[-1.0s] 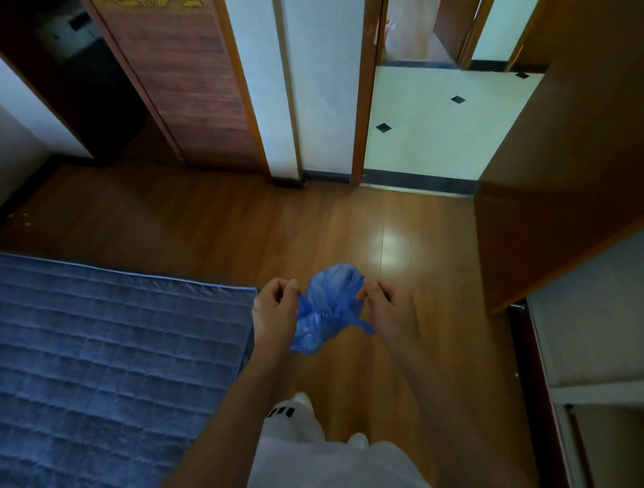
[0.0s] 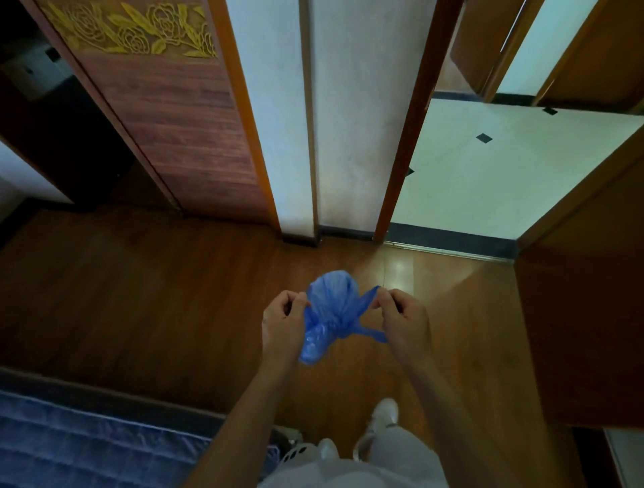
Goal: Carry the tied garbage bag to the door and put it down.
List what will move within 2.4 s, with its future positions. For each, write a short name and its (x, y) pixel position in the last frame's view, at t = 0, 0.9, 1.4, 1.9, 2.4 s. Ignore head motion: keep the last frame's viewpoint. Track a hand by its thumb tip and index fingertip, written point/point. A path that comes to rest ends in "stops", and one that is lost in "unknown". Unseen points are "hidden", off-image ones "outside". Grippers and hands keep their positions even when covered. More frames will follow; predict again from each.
tied blue garbage bag: (331, 315) (356, 162) (358, 169) (345, 181) (341, 202)
left hand: (301, 297)/(309, 312) (326, 157)/(334, 162) (328, 139)/(333, 145) (332, 173)/(333, 176) (332, 188)/(331, 192)
right hand: (381, 290)/(373, 310) (388, 144)/(382, 154) (395, 141)/(394, 148) (364, 166)/(361, 169) (356, 187)/(355, 189)

